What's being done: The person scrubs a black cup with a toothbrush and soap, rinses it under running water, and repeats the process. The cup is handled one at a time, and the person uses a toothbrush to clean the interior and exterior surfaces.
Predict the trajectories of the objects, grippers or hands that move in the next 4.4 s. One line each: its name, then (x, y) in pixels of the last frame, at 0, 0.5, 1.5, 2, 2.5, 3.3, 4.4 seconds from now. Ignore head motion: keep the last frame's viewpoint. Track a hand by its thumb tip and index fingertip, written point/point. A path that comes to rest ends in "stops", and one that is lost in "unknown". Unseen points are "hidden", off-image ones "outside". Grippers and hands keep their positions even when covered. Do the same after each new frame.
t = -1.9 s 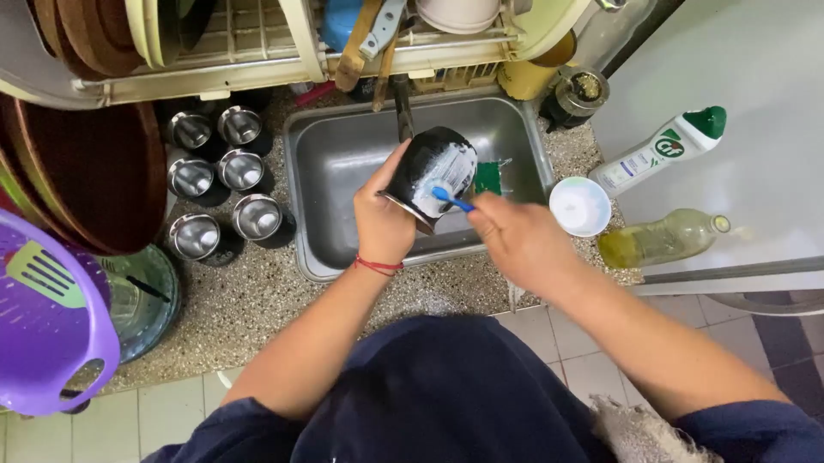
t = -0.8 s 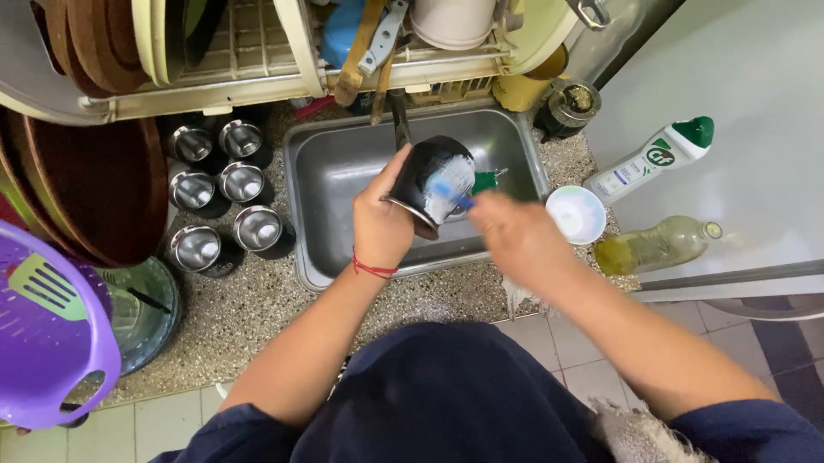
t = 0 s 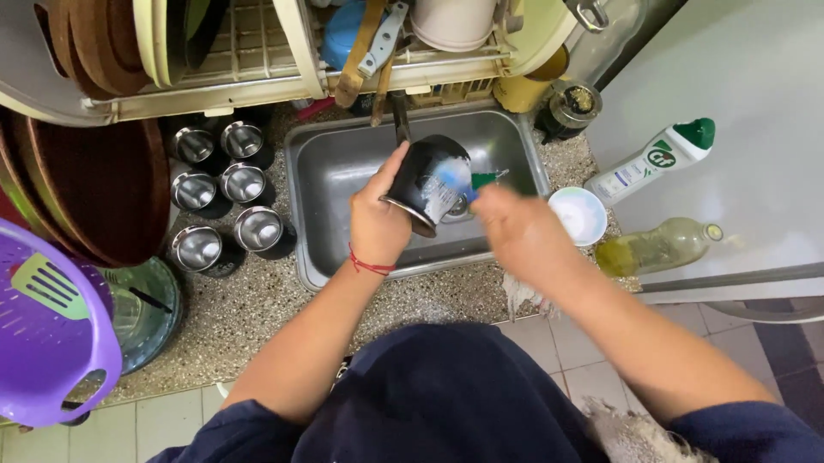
black cup with steel rim: (429, 183) (429, 186) (434, 191) (433, 191) (431, 193) (439, 193) (443, 195)
blue toothbrush: (466, 192) (446, 217) (477, 184) (464, 201) (465, 202) (459, 220) (477, 208)
left hand: (410, 184)/(397, 145) (407, 180)/(406, 144) (408, 187)/(413, 153) (408, 186)/(417, 151) (407, 187)/(413, 154) (412, 187)/(419, 152) (417, 190)/(423, 157)
right hand: (473, 204)/(478, 217) (460, 226)/(468, 241) (490, 199)/(497, 208) (479, 213)/(487, 233) (475, 216)/(490, 229) (475, 232)/(491, 247) (488, 218)/(507, 232)

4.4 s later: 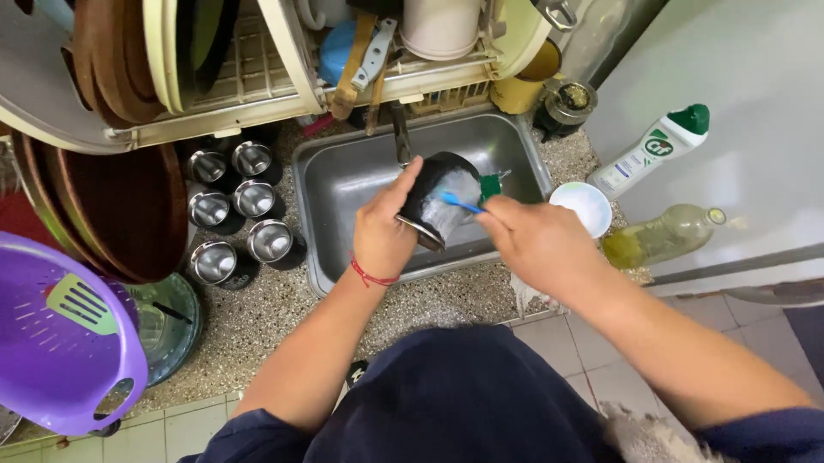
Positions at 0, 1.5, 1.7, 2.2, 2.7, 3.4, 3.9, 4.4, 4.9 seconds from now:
black cup with steel rim: (439, 198) (438, 201) (434, 196) (433, 197) (427, 194) stops
blue toothbrush: (471, 208) (466, 217) (484, 195) (465, 197) (452, 210) stops
left hand: (415, 195)/(417, 163) (416, 196)/(417, 162) (411, 195)/(409, 161) (414, 191)/(410, 156) (410, 189)/(403, 156) (401, 189)/(397, 153) (399, 189)/(399, 155) (403, 194)/(403, 158) (411, 190)/(400, 154)
right hand: (482, 217)/(502, 229) (480, 223)/(494, 238) (492, 212)/(512, 220) (475, 210)/(492, 222) (463, 221)/(480, 235) (459, 216)/(476, 224) (459, 210)/(483, 229) (464, 217)/(484, 227) (462, 215)/(480, 233)

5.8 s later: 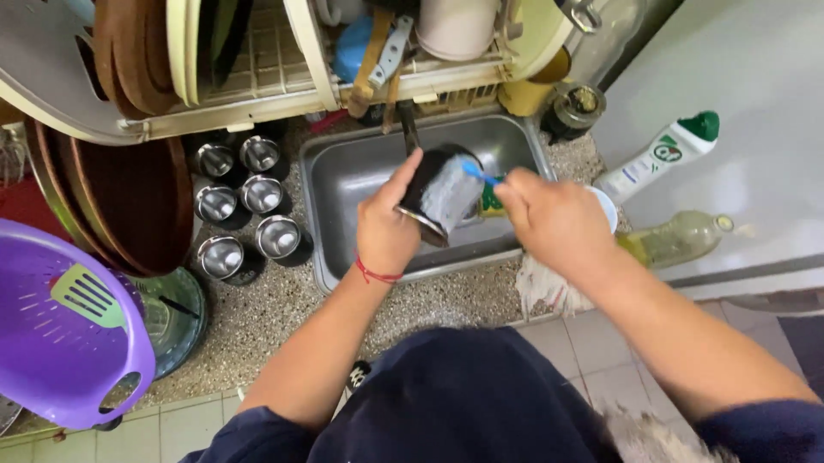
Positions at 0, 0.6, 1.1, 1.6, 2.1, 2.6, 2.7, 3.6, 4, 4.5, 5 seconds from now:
black cup with steel rim: (440, 192) (449, 209) (413, 181) (408, 180) (413, 185) (442, 204) (444, 202) (440, 193) (442, 200) (443, 201) (416, 216)
blue toothbrush: (488, 177) (479, 209) (552, 250) (565, 245) (597, 216) (545, 205) (498, 218) (487, 197) (468, 210) (466, 212) (545, 258)
off-white rag: (546, 286) (546, 286) (546, 286) (546, 286) (546, 286) (546, 286) (546, 286) (546, 286) (546, 286) (546, 286) (534, 257)
left hand: (416, 191)/(416, 152) (427, 213)/(436, 178) (394, 188)/(400, 162) (388, 187)/(393, 162) (393, 193)/(399, 169) (443, 207)/(431, 182) (448, 210)/(432, 180) (439, 202)/(426, 172) (425, 200)/(422, 176) (421, 201)/(425, 175) (400, 217)/(403, 187)
right hand: (497, 197)/(521, 205) (497, 227)/(503, 229) (561, 262)/(565, 277) (571, 254)/(572, 279) (614, 247)/(610, 239) (559, 220)/(550, 217) (511, 232)/(508, 227) (502, 213)/(507, 215) (481, 224)/(485, 229) (485, 228)/(488, 233) (537, 266)/(553, 261)

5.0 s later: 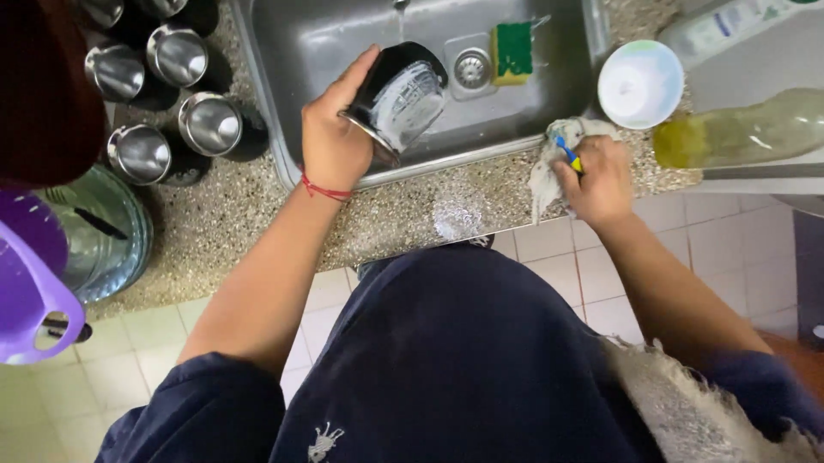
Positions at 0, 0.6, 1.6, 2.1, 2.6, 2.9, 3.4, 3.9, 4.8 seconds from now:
black cup with steel rim: (397, 100) (292, 138) (411, 127) (409, 123) (412, 119) (414, 120) (416, 120) (422, 126) (426, 129)
blue toothbrush: (569, 153) (490, 190) (563, 153) (423, 152) (439, 123) (418, 141) (432, 113) (439, 124) (428, 128)
off-white rag: (559, 162) (441, 172) (548, 154) (561, 163) stops
left hand: (373, 100)/(373, 53) (301, 139)/(254, 89) (416, 127)/(397, 93) (407, 118)/(388, 93) (386, 124)/(391, 94) (388, 127)/(394, 91) (392, 126)/(397, 94) (394, 131)/(405, 96) (401, 128)/(413, 96)
right hand: (556, 164)/(578, 157) (461, 191)/(464, 163) (540, 164)/(552, 172) (429, 154)/(447, 170) (443, 135)/(451, 155) (424, 148)/(434, 172) (436, 123)/(449, 147) (445, 139)/(456, 156) (427, 138)/(455, 169)

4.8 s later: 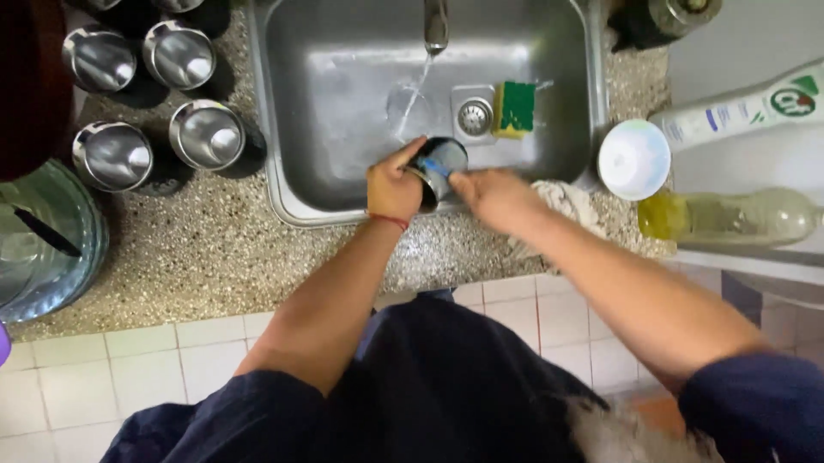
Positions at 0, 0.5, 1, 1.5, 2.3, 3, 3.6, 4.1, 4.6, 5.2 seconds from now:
black cup with steel rim: (435, 170) (441, 173) (439, 173) (441, 175) (440, 171) (450, 146) (461, 131) (452, 128) (454, 134) (458, 124)
blue toothbrush: (443, 171) (463, 168) (472, 164) (476, 166) (467, 170) (483, 194) (479, 184) (507, 143) (531, 136) (514, 149)
left hand: (410, 165)/(427, 135) (410, 169)/(429, 139) (410, 168)/(430, 140) (410, 171)/(431, 144) (408, 171)/(431, 138) (436, 149)/(417, 106) (439, 138)/(416, 84) (434, 134)/(415, 77) (427, 130)/(406, 71) (428, 122)/(407, 58)
right hand: (443, 182)/(462, 214) (462, 164)/(464, 180) (478, 166)/(491, 193) (481, 180)/(492, 206) (476, 175)/(483, 200) (499, 204)/(499, 207) (496, 195)/(500, 208) (525, 171)/(519, 183) (540, 162)/(524, 166) (525, 169)/(513, 179)

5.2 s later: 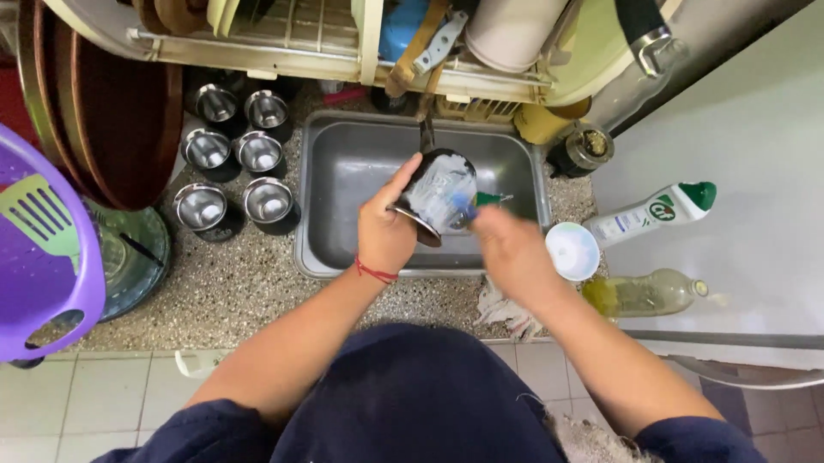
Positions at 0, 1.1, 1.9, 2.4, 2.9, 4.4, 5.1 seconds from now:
black cup with steel rim: (435, 194) (439, 192) (439, 188) (437, 189) (438, 183) (446, 178) (449, 181)
blue toothbrush: (467, 211) (464, 207) (484, 189) (490, 193) (491, 184) (478, 182) (462, 210)
left hand: (417, 193)/(408, 157) (425, 188)/(427, 155) (428, 189)/(419, 145) (431, 194)/(416, 146) (429, 186)/(416, 139) (411, 169)/(435, 132) (415, 173)/(438, 139)
right hand: (473, 221)/(468, 231) (477, 221)/(473, 238) (494, 199)/(486, 210) (500, 206)/(506, 220) (500, 199)/(502, 214) (493, 202)/(493, 215) (476, 225)/(480, 233)

